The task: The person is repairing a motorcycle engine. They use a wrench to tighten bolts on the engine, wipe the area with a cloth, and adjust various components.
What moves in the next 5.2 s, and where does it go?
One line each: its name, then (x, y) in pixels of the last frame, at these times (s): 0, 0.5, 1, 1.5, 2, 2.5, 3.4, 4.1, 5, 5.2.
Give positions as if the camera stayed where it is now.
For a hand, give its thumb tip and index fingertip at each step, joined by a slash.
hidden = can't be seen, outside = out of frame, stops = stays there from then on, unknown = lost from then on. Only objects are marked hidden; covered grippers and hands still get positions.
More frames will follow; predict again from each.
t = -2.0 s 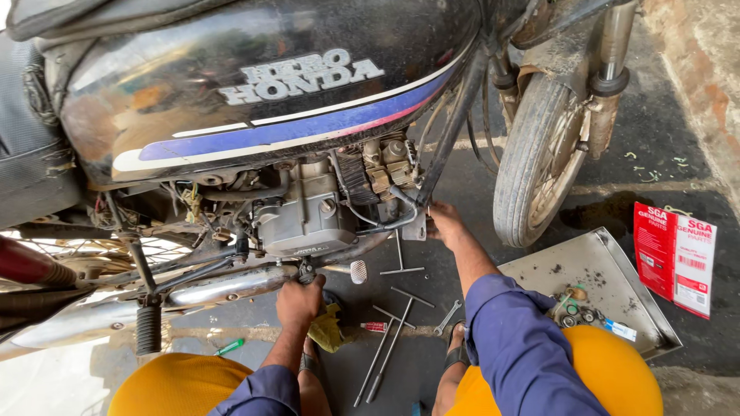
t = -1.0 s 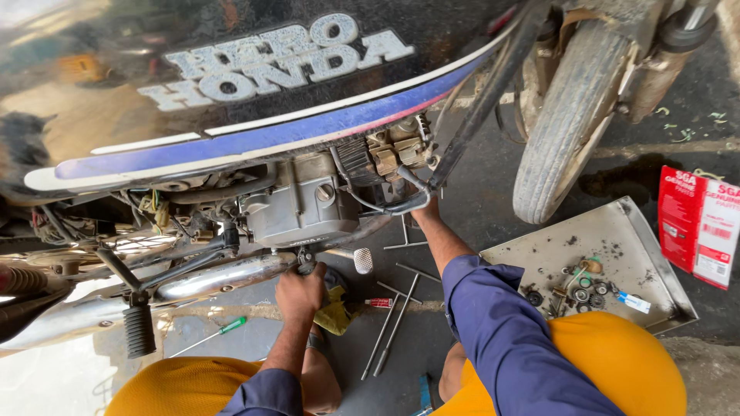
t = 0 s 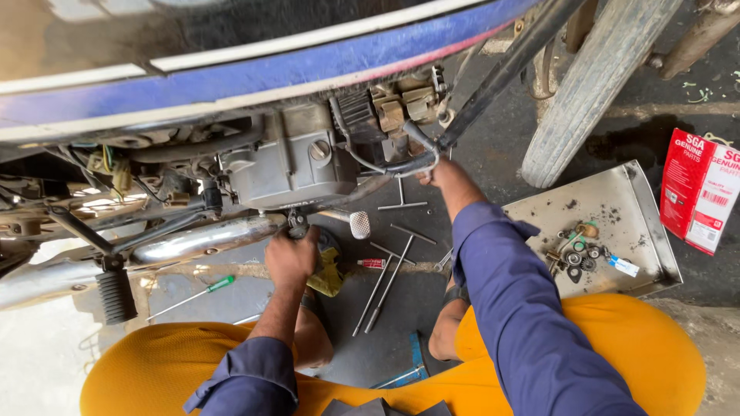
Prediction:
flat metal bracket plate: hidden (421, 180) (431, 176) (416, 207) (403, 236) (473, 147) stops
long T-handle socket wrench: (391, 281) (391, 281) (391, 281) (391, 281) (391, 281) (391, 281) (391, 281) (391, 281) (398, 260) (409, 240)
right hand: (407, 143)/(406, 153) (388, 160)/(397, 168) (431, 146)/(423, 124) (417, 159)/(418, 136) (389, 219)/(395, 231) (437, 166)/(429, 170) (391, 124)/(380, 127) (419, 164)/(411, 175) (374, 230)/(378, 233) (384, 242)/(391, 246)

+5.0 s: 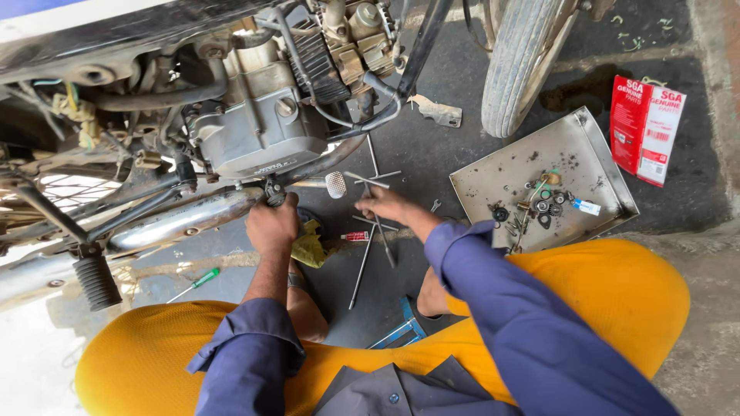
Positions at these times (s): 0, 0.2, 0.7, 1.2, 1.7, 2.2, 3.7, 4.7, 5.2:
long T-handle socket wrench: (378, 223) (384, 199) (412, 270) (422, 226) (422, 226) (426, 223) (407, 199) (441, 171) (441, 171)
yellow and dark cloth rag: (310, 239) (310, 239) (320, 238) (347, 210) (362, 180) (364, 179) (357, 180) (369, 197) (347, 195)
left hand: (293, 196)/(274, 202) (293, 194)/(274, 202) (281, 203)/(292, 211) (321, 156)/(332, 157) (355, 155)/(363, 158) (390, 146)/(397, 149) (328, 137)/(338, 140) (378, 185)/(372, 185) (330, 220)/(328, 211)
right hand: (352, 196)/(356, 201) (361, 201)/(368, 207) (397, 286)/(399, 291) (407, 296)/(414, 293) (408, 234)/(420, 238) (394, 266)/(403, 267) (401, 275)/(399, 270) (365, 119)/(350, 136) (353, 60)/(329, 73)

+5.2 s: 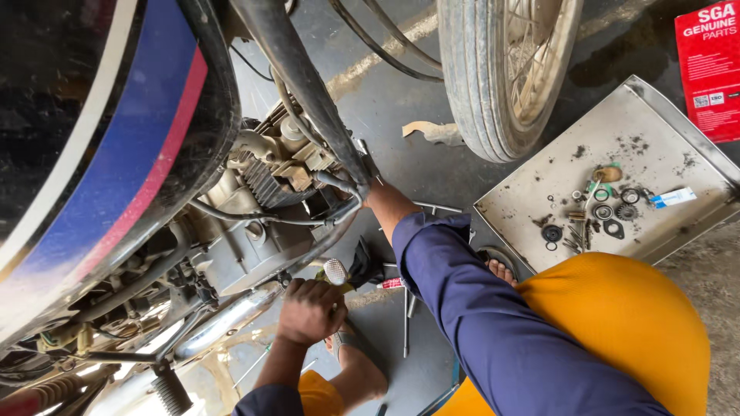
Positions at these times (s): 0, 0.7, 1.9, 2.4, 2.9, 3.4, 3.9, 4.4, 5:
yellow and dark cloth rag: (356, 268) (355, 270) (355, 270) (354, 271) (349, 274) (349, 273) (345, 272) (348, 274) (342, 283)
right hand: (328, 135)/(312, 152) (320, 135)/(309, 148) (320, 150)/(313, 159) (317, 152)/(310, 158) (320, 152)/(315, 155) (322, 173)/(318, 175) (320, 169)/(316, 168) (313, 152)/(310, 145) (339, 143)/(338, 134)

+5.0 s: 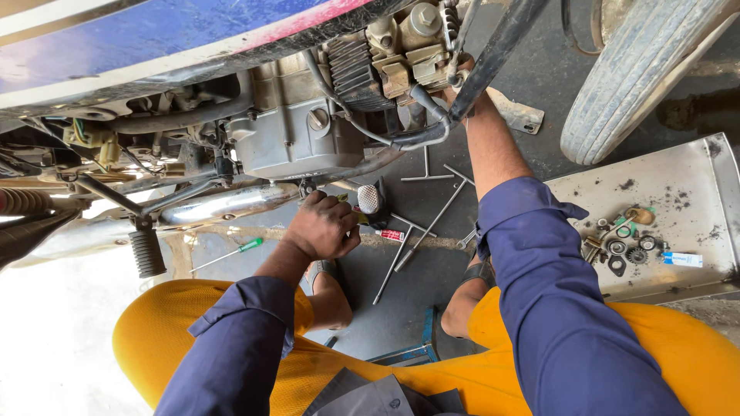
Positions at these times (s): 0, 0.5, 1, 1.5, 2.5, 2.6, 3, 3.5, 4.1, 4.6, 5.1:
yellow and dark cloth rag: (368, 213) (371, 212) (370, 212) (369, 212) (365, 210) (360, 207) (355, 195) hidden hidden hidden (368, 211)
right hand: (421, 69)/(420, 59) (419, 89)/(416, 78) (424, 98)/(422, 86) (421, 100)/(423, 95) (392, 67)/(397, 54) (387, 66)/(391, 54) (385, 71)/(387, 67) (383, 78)/(381, 81) (388, 69)/(382, 75) (377, 73)/(369, 80) (419, 87)/(405, 93)

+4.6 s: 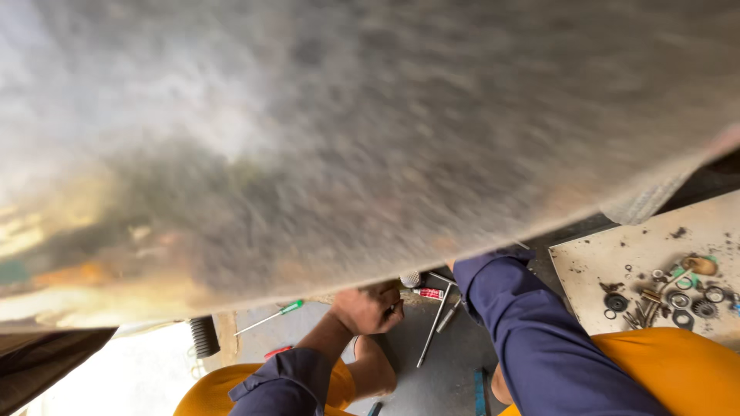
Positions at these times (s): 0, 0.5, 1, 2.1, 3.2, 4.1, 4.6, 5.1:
long T-handle socket wrench: (450, 313) (450, 313) (473, 300) (440, 330) stops
yellow and dark cloth rag: hidden (410, 284) (409, 289) (413, 285) (412, 282) (415, 372) (325, 348) (324, 367)
left hand: (399, 304)/(394, 295) (399, 303)/(395, 293) (399, 301)/(392, 294) (399, 299)/(398, 291) (400, 300)/(399, 290) (412, 348)/(409, 334) (314, 385)/(316, 350) (311, 415)/(325, 356)
right hand: (407, 147)/(399, 152) (448, 156)/(435, 162) (481, 231)/(495, 212) (450, 156)/(447, 162) (437, 139)/(429, 144) (383, 363)/(392, 334) (356, 349)/(347, 343) (316, 356)/(305, 349)

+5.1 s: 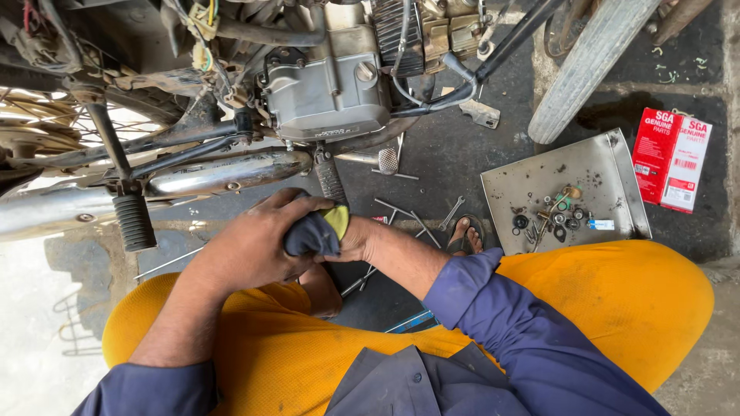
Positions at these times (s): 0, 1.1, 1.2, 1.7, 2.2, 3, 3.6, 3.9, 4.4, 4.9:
long T-handle socket wrench: (361, 281) (361, 281) (361, 281) (390, 248) (418, 222) (418, 222) (418, 222) (417, 225) (406, 206) (430, 198)
yellow and dark cloth rag: (314, 231) (286, 197) (286, 198) (307, 217) (288, 205) (339, 208) (354, 211) (346, 200) (357, 225) (360, 225)
small red tube: (380, 220) (380, 220) (380, 220) (380, 220) (368, 219) (513, 187) (544, 194) stops
left hand: (310, 265)/(331, 201) (292, 215)/(273, 195) (293, 214)/(273, 195) (294, 220)/(274, 205) (295, 225)/(275, 211) (343, 227)/(329, 204) (351, 222)/(352, 193) (351, 221)/(351, 199) (363, 265)/(361, 235) (429, 190)/(434, 213)
right hand: (298, 231)/(280, 231) (383, 256)/(375, 247) (385, 246)/(379, 242) (390, 232)/(389, 228) (377, 215)/(370, 208) (509, 175)/(513, 175) (410, 219)/(410, 212) (413, 215)/(411, 216) (410, 225)/(416, 220) (447, 258)/(443, 229)

